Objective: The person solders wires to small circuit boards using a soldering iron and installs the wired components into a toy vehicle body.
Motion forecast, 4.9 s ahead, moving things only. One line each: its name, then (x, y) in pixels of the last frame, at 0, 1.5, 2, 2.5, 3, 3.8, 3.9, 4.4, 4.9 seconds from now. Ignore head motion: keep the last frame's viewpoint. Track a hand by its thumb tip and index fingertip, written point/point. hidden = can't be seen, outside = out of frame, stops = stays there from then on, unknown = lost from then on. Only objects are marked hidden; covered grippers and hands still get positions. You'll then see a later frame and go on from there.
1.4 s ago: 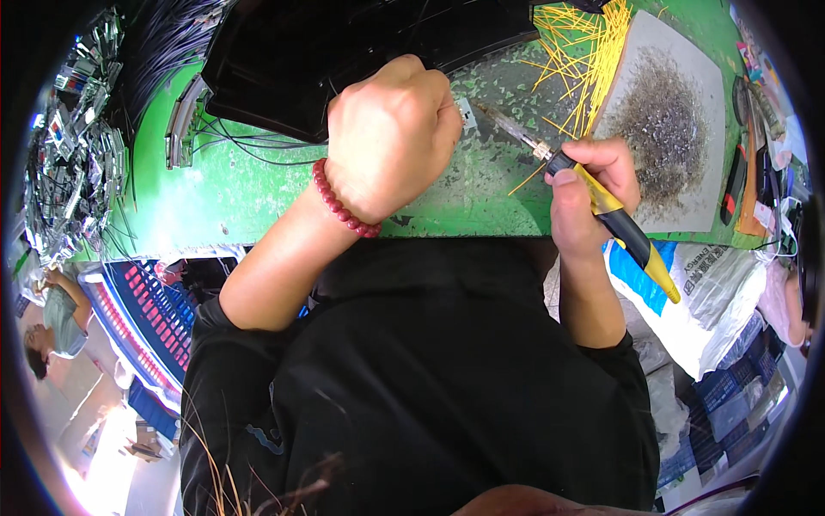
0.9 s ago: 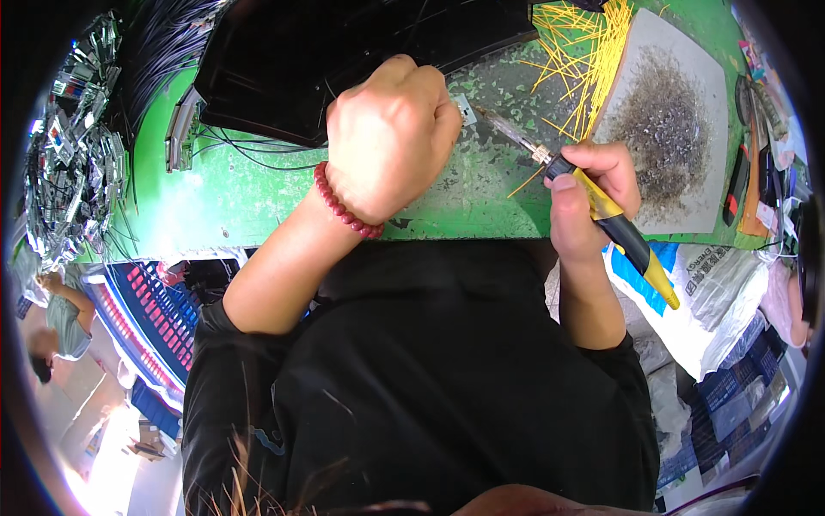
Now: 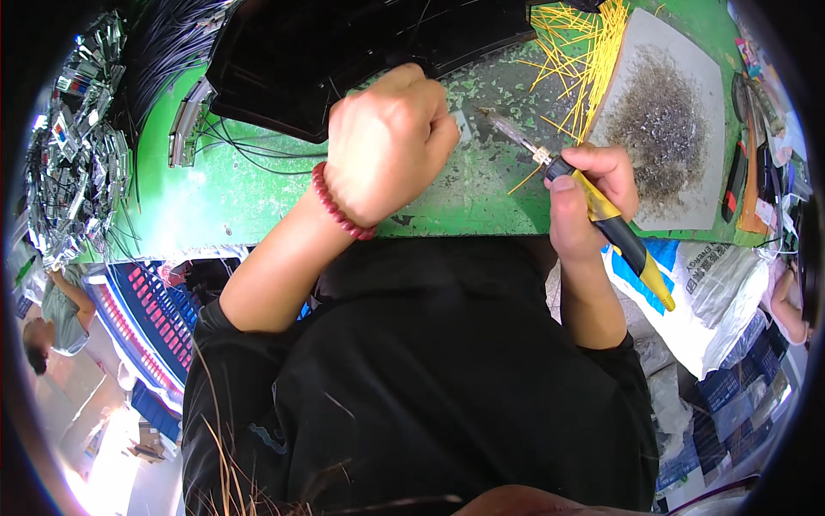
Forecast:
yellow and black soldering iron: (586, 193) (558, 214) (566, 215) (570, 216) (564, 213) (576, 212) (577, 210) (570, 206) (543, 170)
small white circuit board: (459, 125) (450, 136) (452, 137) (452, 137) (451, 136) (451, 138) (451, 139) (447, 141) (456, 152)
left hand: (438, 111)/(425, 120) (437, 130)/(421, 133) (434, 127)/(422, 135) (435, 125)/(422, 136) (437, 129)/(422, 134) (434, 132)/(422, 138) (436, 133)/(424, 139) (429, 141)/(421, 140) (433, 162)/(434, 150)
right hand: (549, 175)/(567, 157) (518, 195)/(534, 177) (528, 201)/(548, 180) (533, 201)/(550, 176) (523, 197)/(539, 176) (541, 200)/(561, 174) (545, 198)/(566, 169) (519, 175)/(533, 148) (492, 134)/(508, 104)

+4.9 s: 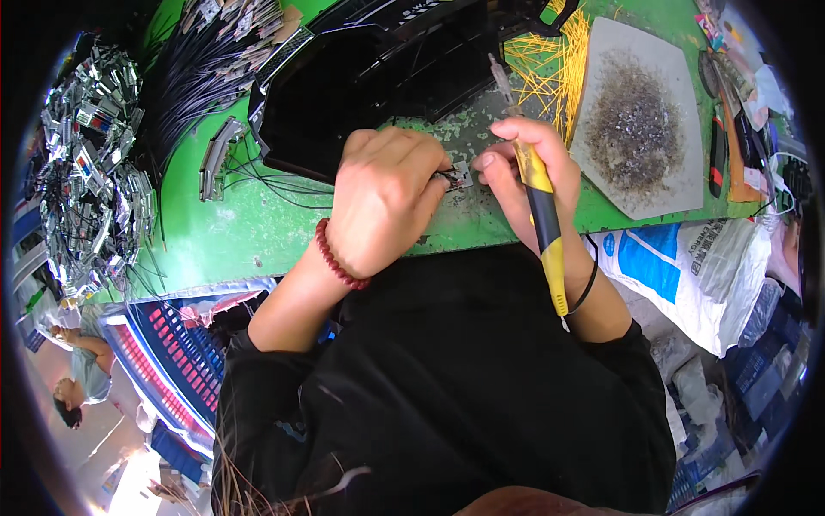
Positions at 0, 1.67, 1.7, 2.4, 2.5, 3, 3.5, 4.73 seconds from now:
yellow and black soldering iron: (534, 181) (524, 188) (525, 190) (579, 201) (581, 204) (572, 202) (600, 205) (577, 228)
small white circuit board: (459, 175) (483, 143) (483, 144) hidden hidden hidden (485, 146) (487, 149)
thin black wire: (443, 173) (460, 197) (466, 200) (504, 187) (503, 189) (500, 200) hidden hidden
left hand: (441, 186)/(441, 175) (432, 168)/(475, 147) (441, 179)/(483, 159) (492, 187)/(494, 179) (490, 183)/(491, 177) (487, 192)/(487, 189) (467, 161)/(470, 157) (467, 157)/(469, 153)
right hand: (487, 156)/(497, 129) (497, 165)/(493, 152) (495, 166)/(493, 151) (507, 200)/(546, 163) (512, 206)/(558, 166) (508, 205)/(542, 173) (583, 189)/(566, 138) (547, 218)/(567, 201)

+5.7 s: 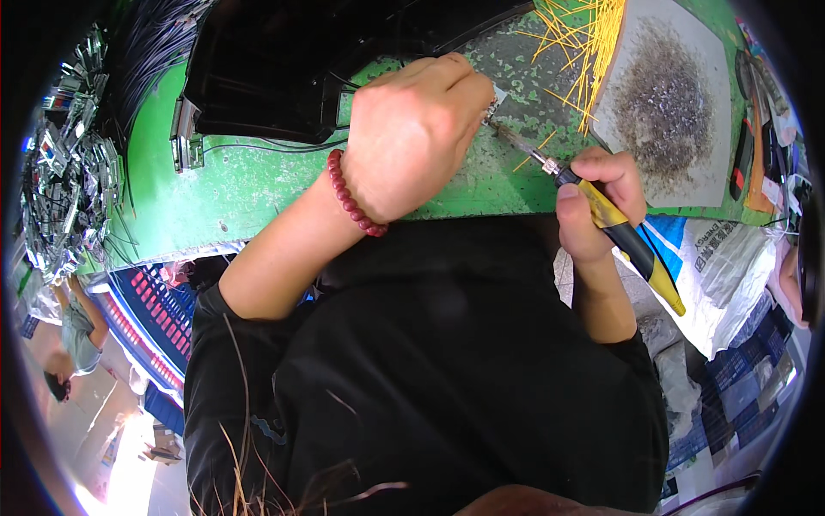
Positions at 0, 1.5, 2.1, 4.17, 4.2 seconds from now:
yellow and black soldering iron: (592, 201) (601, 204) (601, 202) (639, 228) (647, 218)
black plastic toy vehicle body: (338, 39) (338, 39) (338, 39) outside outside
left hand: (471, 107)/(475, 103) (470, 107)/(473, 102) (475, 107)/(474, 103) outside outside
right hand: (555, 186)/(579, 170) (574, 188)/(594, 173) (573, 183)/(591, 165) (593, 116)/(613, 79) (617, 126)/(636, 84)

